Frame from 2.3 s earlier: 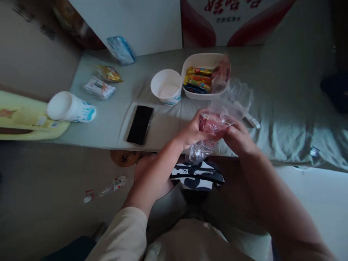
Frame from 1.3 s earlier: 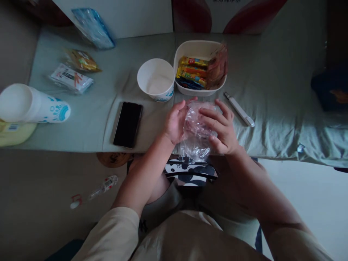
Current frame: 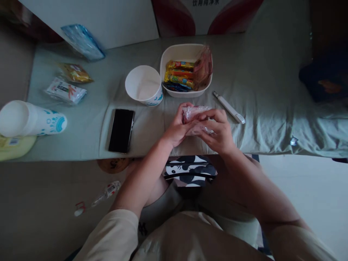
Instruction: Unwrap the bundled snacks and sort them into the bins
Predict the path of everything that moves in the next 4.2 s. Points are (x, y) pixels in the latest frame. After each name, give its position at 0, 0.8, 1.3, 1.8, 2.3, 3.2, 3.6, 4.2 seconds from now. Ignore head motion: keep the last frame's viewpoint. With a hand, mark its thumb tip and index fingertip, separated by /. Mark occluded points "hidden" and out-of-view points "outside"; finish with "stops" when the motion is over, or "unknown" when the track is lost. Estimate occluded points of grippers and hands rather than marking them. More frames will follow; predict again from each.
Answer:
red snack packet: (196, 118) (198, 121) (195, 108) (180, 101) (181, 104) (182, 103) (177, 100) (169, 96)
clear plastic wrap: (196, 121) (197, 123) (195, 108) (179, 102) (179, 105) (181, 104) (176, 101) (168, 96)
white utility knife: (229, 107) (229, 107) (229, 107) (225, 105) (191, 112) (194, 114) (192, 117) (191, 119)
left hand: (203, 124)/(193, 106) (191, 116)/(188, 103) (198, 116)/(196, 107) (182, 110)/(177, 99) (183, 107)/(180, 102) (184, 109)/(182, 109) (177, 105)/(175, 102) (165, 98)/(163, 98)
right hand: (193, 129)/(194, 128) (200, 122)/(206, 113) (197, 115)/(208, 113) (227, 109)/(229, 106) (192, 120)/(190, 121) (194, 122)/(196, 131) (193, 124)/(195, 133) (193, 125)/(198, 135)

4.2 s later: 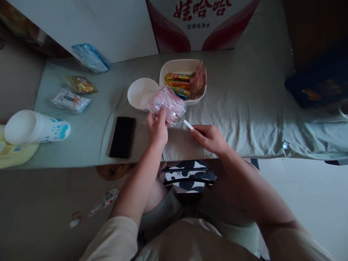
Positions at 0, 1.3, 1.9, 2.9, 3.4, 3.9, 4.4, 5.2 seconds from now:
red snack packet: (167, 104) (185, 116) (184, 124) (191, 125) (191, 125) (189, 129) (188, 134) (212, 100)
clear plastic wrap: (167, 105) (184, 116) (180, 119) (190, 123) (193, 133) (192, 137) (194, 137) (194, 140)
white utility knife: (189, 125) hidden (204, 120) stops
left hand: (164, 107)/(162, 106) (188, 121)/(177, 116) (180, 118)/(165, 102) (176, 125)/(174, 114) (179, 150)/(180, 154) (184, 136)/(181, 121) (181, 126)/(182, 127) (177, 123)/(181, 124)
right hand: (190, 131)/(195, 140) (199, 130)/(196, 120) (193, 133)/(187, 122) (207, 124)/(212, 105) (204, 141)/(202, 142) (197, 138)/(197, 123) (190, 138)/(188, 123) (194, 114)/(204, 110)

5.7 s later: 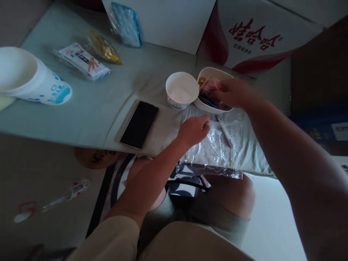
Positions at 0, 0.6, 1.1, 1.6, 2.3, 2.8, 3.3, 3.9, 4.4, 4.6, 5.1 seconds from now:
clear plastic wrap: (214, 147) (214, 145) (216, 145) (214, 145) (207, 141) (221, 139) (220, 142) (211, 138) (215, 142) (225, 132) (228, 128)
left hand: (206, 124)/(207, 127) (208, 125)/(210, 126) (207, 125)/(209, 128) (207, 126)/(210, 127) (204, 124)/(205, 125) (215, 127)/(212, 124) (205, 127)/(204, 116) (206, 109)/(199, 117) (201, 116)/(195, 117) (205, 109)/(192, 102) (203, 120)/(198, 112)
right hand: (213, 95)/(218, 98) (213, 94)/(219, 94) (210, 98)/(215, 94) (209, 96)/(208, 93) (216, 138)/(214, 135) (243, 127)/(253, 118) unknown

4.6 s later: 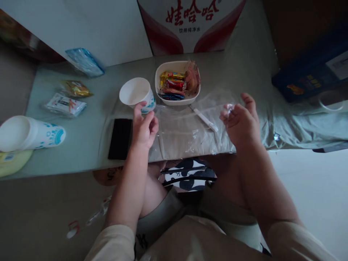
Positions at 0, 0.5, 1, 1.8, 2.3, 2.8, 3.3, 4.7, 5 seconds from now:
clear plastic wrap: (189, 123) (192, 117) (190, 125) (187, 126) (185, 124) (186, 125) (185, 122) (195, 158) (187, 158)
left hand: (156, 110)/(149, 106) (162, 120)/(157, 114) (157, 120)/(157, 125) (155, 109)/(154, 118) (149, 106)/(150, 119) (142, 103)/(147, 117) (132, 103)/(143, 116) (164, 111)/(160, 124) (174, 124)/(169, 133)
right hand: (229, 106)/(236, 96) (225, 108)/(224, 104) (233, 111)/(233, 129) (216, 113)/(221, 107) (217, 113)/(221, 102) (218, 108)/(220, 105) (222, 110)/(224, 98) (213, 106)/(203, 114) (184, 146)/(187, 143)

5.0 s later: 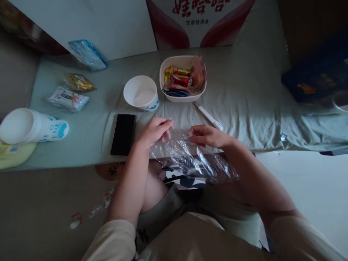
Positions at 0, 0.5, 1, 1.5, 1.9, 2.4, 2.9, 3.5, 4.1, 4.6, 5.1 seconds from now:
clear plastic wrap: (190, 156) (183, 119) (193, 131) (192, 120) (191, 124) (191, 133) (186, 134) (186, 128) (186, 128) (196, 125) (190, 122)
left hand: (179, 120)/(172, 130) (153, 103)/(185, 110) (189, 116)/(184, 117) (182, 119)/(163, 118) (178, 125)/(179, 119) (181, 128)/(179, 130) (172, 110)/(166, 114) (174, 116)/(175, 114) (171, 115)/(164, 109) (198, 157)/(193, 116) (177, 123)/(181, 107)
right hand: (188, 143)/(191, 140) (201, 113)/(205, 116) (204, 109)/(208, 112) (209, 112)/(216, 102) (207, 120)/(203, 116) (204, 124)/(203, 124) (197, 124)/(201, 108) (203, 119)/(205, 105) (203, 122)/(206, 104) (202, 120)/(207, 106) (199, 122)/(205, 111)

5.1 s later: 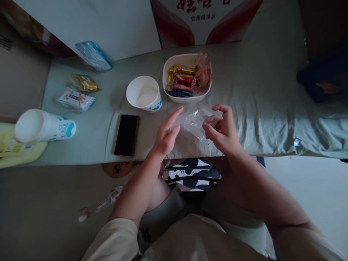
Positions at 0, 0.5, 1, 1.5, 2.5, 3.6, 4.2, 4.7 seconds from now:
clear plastic wrap: (193, 124) (191, 125) (198, 121) (199, 122) (194, 117) (198, 115) (199, 129) (196, 139)
left hand: (179, 126)/(183, 108) (172, 119)/(178, 106) (185, 129)/(193, 115) (191, 138)/(199, 119) (180, 128)/(188, 109) (183, 120)/(190, 109) (188, 123)/(198, 122) (197, 124)/(193, 123)
right hand: (202, 125)/(209, 113) (206, 136)/(193, 127) (192, 137)/(189, 136) (192, 136)/(188, 137) (204, 121)/(201, 124) (221, 110)/(225, 113) (219, 104)/(218, 118) (205, 113)/(210, 125)

